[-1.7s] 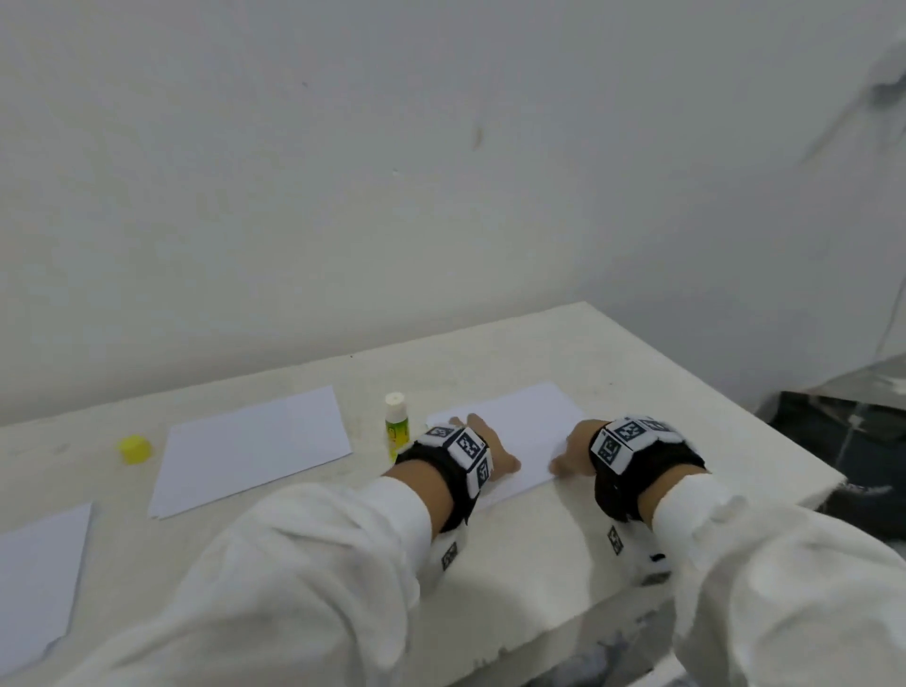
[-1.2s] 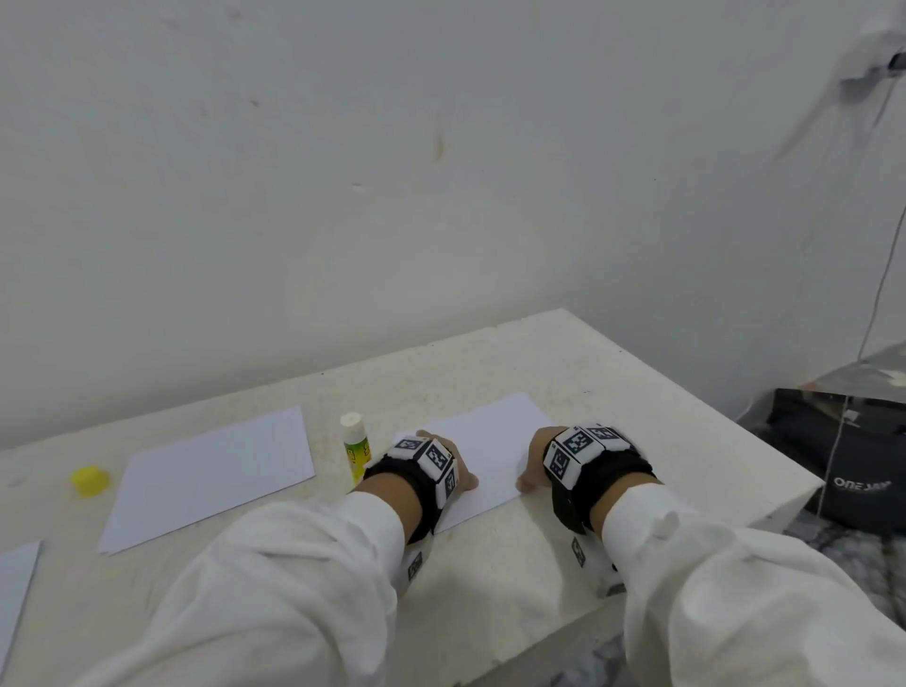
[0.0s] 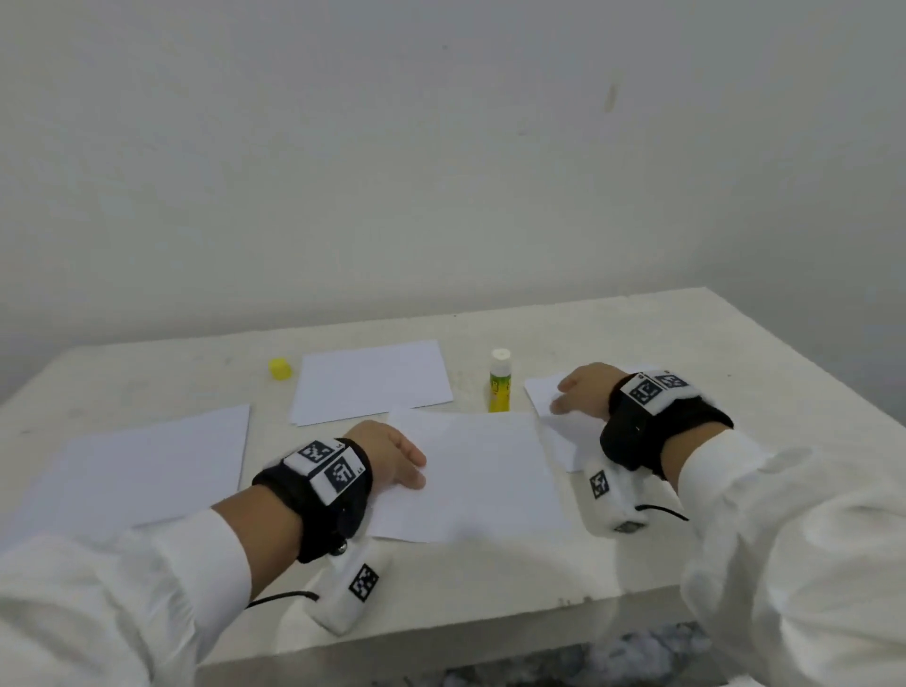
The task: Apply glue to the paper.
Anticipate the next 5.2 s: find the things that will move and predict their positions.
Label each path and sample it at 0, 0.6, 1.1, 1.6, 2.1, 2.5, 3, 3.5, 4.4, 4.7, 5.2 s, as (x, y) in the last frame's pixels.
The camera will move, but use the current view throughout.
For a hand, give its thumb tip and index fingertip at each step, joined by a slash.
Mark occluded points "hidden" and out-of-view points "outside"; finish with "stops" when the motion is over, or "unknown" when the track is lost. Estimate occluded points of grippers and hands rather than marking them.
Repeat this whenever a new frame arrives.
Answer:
yellow glue stick: (500, 381) (471, 355) (311, 404) (365, 407) (424, 373) (293, 426) (280, 495) (456, 469) (458, 402) (468, 438) (509, 368)
white paper sheet: (467, 475) (358, 489) stops
left hand: (422, 482)/(421, 465) (331, 534)/(340, 475) (331, 542)/(330, 472) (312, 525)/(330, 469) (315, 536)/(328, 467) (301, 561)/(312, 444) (299, 554)/(318, 448) (298, 552)/(328, 451) (443, 499)/(434, 436) stops
right hand: (551, 401)/(564, 383) (464, 373)/(478, 366) (309, 406)/(331, 407) (360, 410)/(380, 401) (418, 385)/(432, 387) (289, 431)/(311, 427) (288, 504)/(291, 498) (450, 481)/(471, 475) (451, 406)/(472, 403) (461, 442)/(481, 441) (502, 390)/(506, 367)

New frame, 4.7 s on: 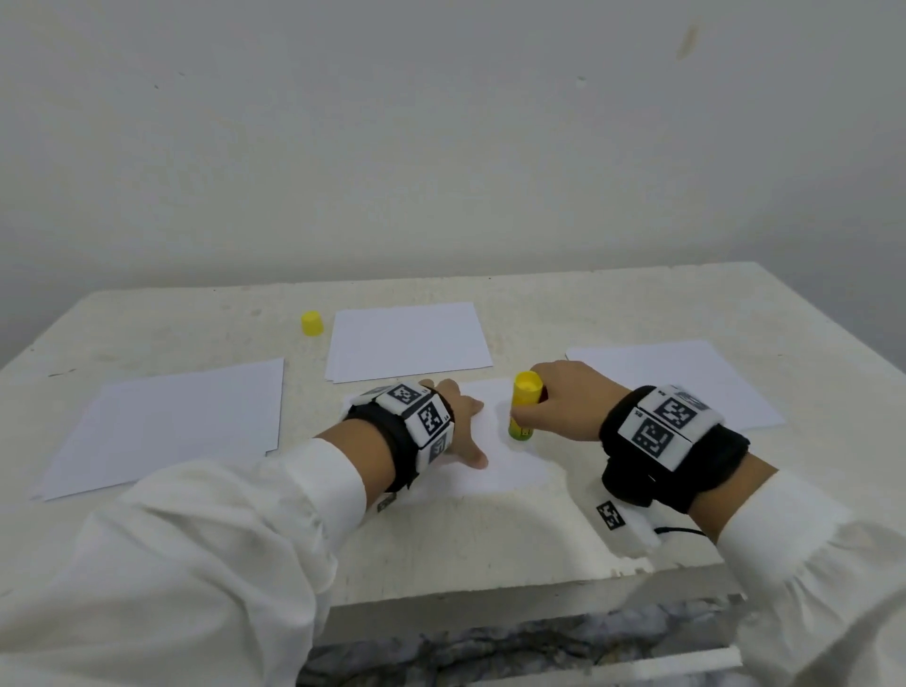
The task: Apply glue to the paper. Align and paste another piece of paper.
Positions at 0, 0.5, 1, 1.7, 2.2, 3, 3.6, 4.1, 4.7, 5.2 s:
yellow glue stick: (524, 405) (566, 335) (544, 354) stops
white paper sheet: (173, 422) (173, 422) (173, 422) (190, 422) (186, 419) (430, 398) (430, 428) stops
left hand: (485, 462)/(476, 396) (483, 461)/(480, 398) (467, 435)/(483, 405) (125, 448)/(119, 424) (124, 448)/(120, 422) (349, 444)/(359, 416) (354, 473)/(357, 455) stops
right hand: (514, 409)/(535, 409) (556, 357)/(562, 334) (536, 379)/(561, 348) (229, 420)/(283, 378) (222, 435)/(257, 389) (502, 416)/(505, 406) (496, 440)/(513, 433) (505, 439)/(512, 433) (505, 441)/(514, 433) (515, 445)/(534, 432)

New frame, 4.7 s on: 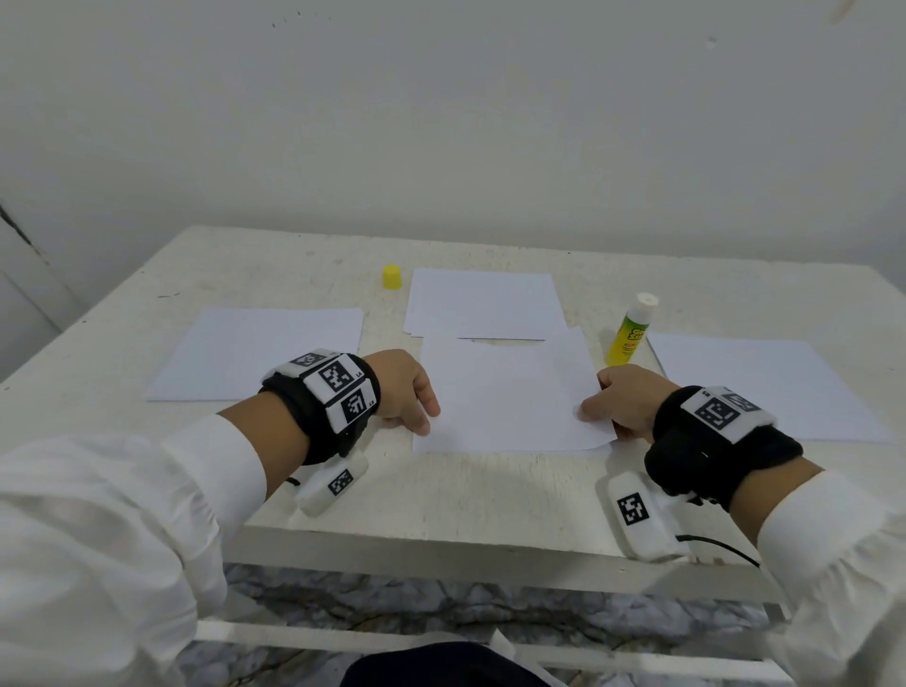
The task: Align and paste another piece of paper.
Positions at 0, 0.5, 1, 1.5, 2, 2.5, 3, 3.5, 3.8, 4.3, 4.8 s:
white paper sheet: (510, 394) (514, 393) (514, 392) (513, 393) (513, 394) (512, 393) (489, 399) (489, 398) (500, 402) (488, 402) (477, 402)
left hand: (428, 429)/(434, 414) (428, 427)/(435, 413) (428, 428)/(434, 412) (427, 429)/(432, 413) (428, 428)/(434, 412) (427, 428)/(433, 411) (428, 430)/(434, 367) (433, 426)/(432, 360) (505, 410)/(493, 340) (438, 453)/(434, 350) (417, 457)/(423, 349)
right hand: (579, 415)/(587, 408) (590, 419)/(616, 408) (589, 405)/(616, 407) (597, 424)/(603, 416) (598, 427)/(604, 415) (599, 429)/(604, 409) (514, 443)/(528, 399) (516, 442)/(527, 358) (522, 443)/(531, 369) (521, 446)/(527, 359) (420, 438)/(432, 358)

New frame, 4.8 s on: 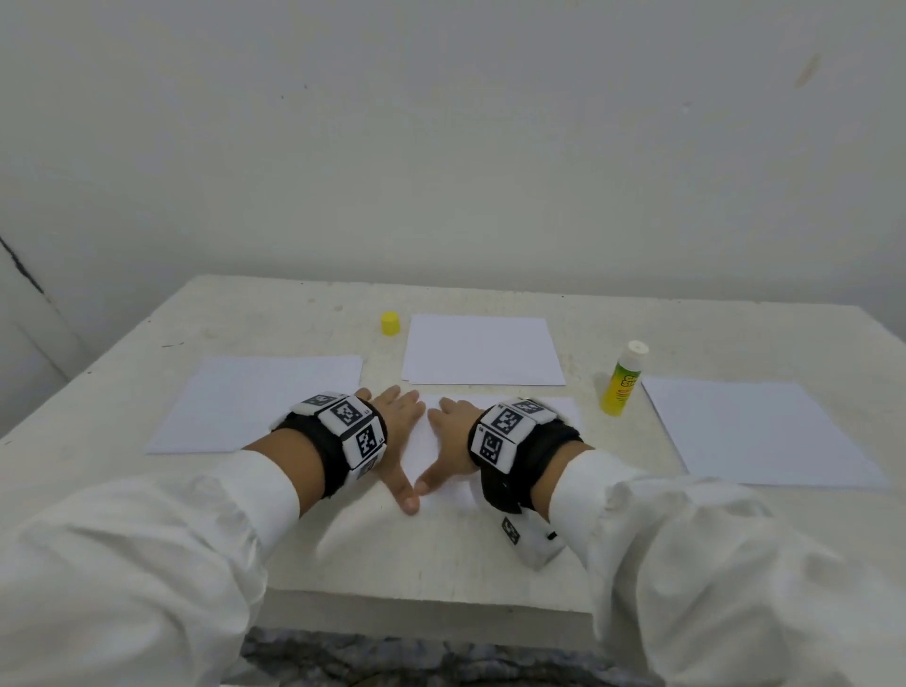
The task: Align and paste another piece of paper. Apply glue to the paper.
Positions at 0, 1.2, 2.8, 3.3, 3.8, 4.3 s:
white paper sheet: (474, 450) (493, 447) (478, 348) stops
white paper sheet: (757, 431) (757, 431) (757, 431) (757, 431) (728, 431) (732, 429)
left hand: (414, 508)/(420, 396) (470, 440)/(426, 371) (426, 378)/(410, 325) (550, 448)/(519, 444) (704, 439)/(677, 392) (704, 435)/(668, 389)
right hand: (417, 488)/(430, 405) (568, 504)/(543, 401) (525, 391)/(536, 373) (582, 458)/(607, 456) (770, 481)/(774, 466) (789, 486)/(793, 482)

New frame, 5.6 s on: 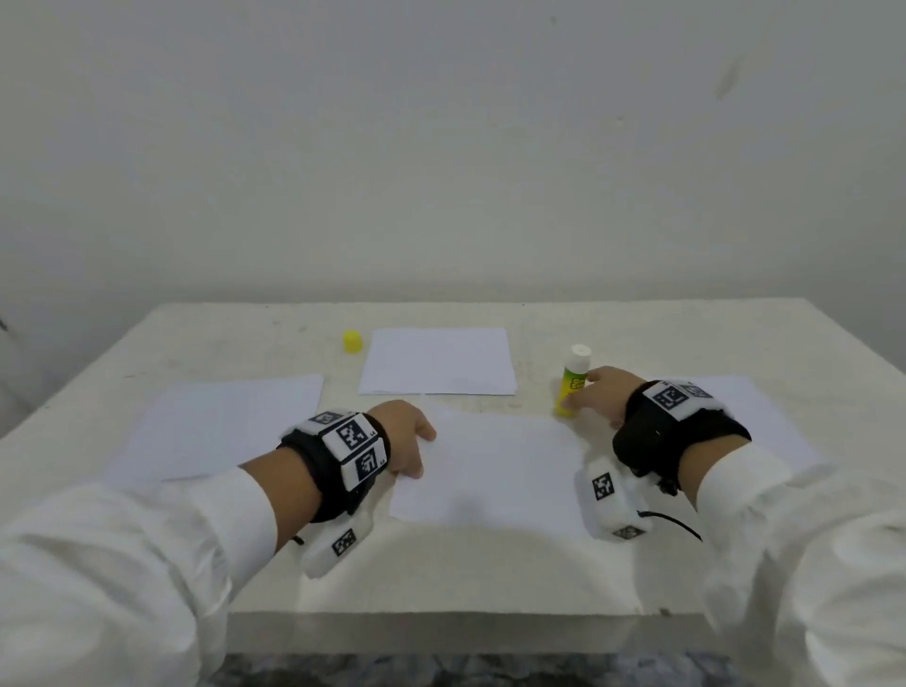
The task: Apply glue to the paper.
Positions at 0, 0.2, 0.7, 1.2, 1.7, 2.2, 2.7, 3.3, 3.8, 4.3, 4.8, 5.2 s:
yellow glue stick: (573, 381) (570, 376) (448, 360) (390, 384) (508, 386) (434, 381) (381, 426) (462, 465) (553, 396) (541, 388) (549, 411) (573, 460)
white paper sheet: (488, 470) (453, 465) stops
left hand: (424, 472)/(432, 436) (404, 474)/(410, 432) (403, 506)/(408, 447) (402, 500)/(406, 446) (396, 494)/(396, 440) (392, 511)/(388, 403) (378, 514)/(399, 424) (376, 520)/(393, 417) (379, 518)/(395, 419) (505, 486)/(491, 416) (528, 489)/(512, 427) (527, 491)/(516, 420)
right hand: (563, 406)/(579, 388) (560, 382)/(573, 384) (443, 374)/(460, 359) (380, 388)/(403, 375) (499, 390)/(522, 385) (427, 394)/(443, 394) (376, 440)/(399, 440) (459, 482)/(485, 473) (540, 411)/(556, 411) (530, 400)/(547, 401) (537, 422)/(559, 424) (563, 478)/(580, 474)

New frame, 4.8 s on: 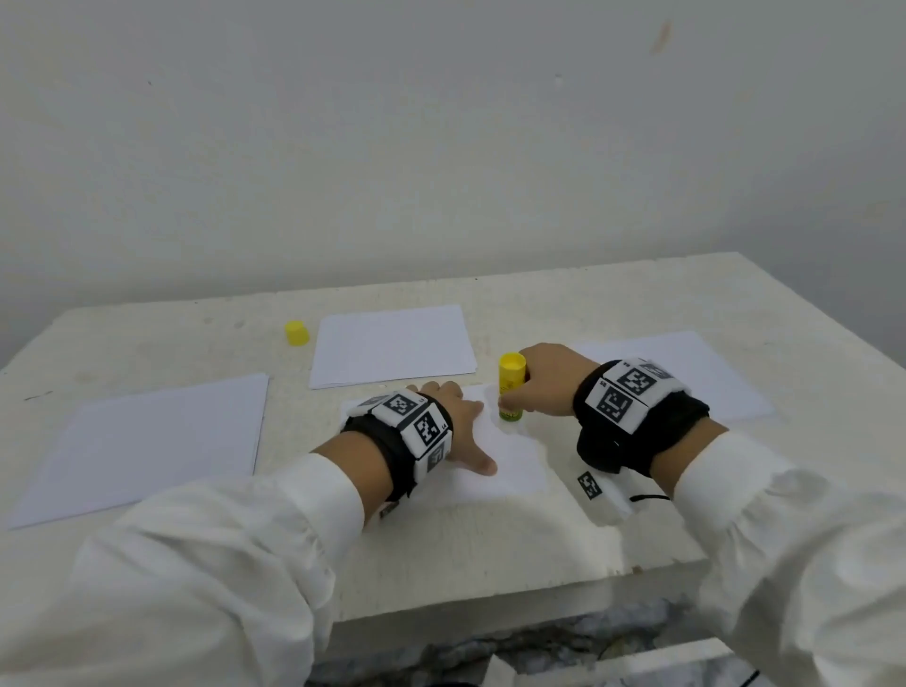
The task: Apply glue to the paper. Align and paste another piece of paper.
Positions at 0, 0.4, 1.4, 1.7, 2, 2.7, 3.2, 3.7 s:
yellow glue stick: (511, 387) (540, 434) (532, 339) stops
white paper sheet: (149, 445) (149, 445) (149, 445) (149, 445) (149, 445) (166, 438) (206, 374) (407, 414)
left hand: (496, 467)/(475, 406) (496, 469)/(479, 397) (465, 459)/(465, 405) (442, 434)/(445, 390) (262, 436)/(260, 442) (123, 472)/(112, 444) (143, 412)/(139, 410) (338, 456)/(342, 442)
right hand: (500, 398)/(522, 398) (530, 453)/(547, 447) (530, 357)/(546, 327) (524, 365)/(534, 367) (324, 390)/(350, 396) (203, 460)/(247, 408) (280, 372)/(288, 375) (492, 436)/(504, 421)

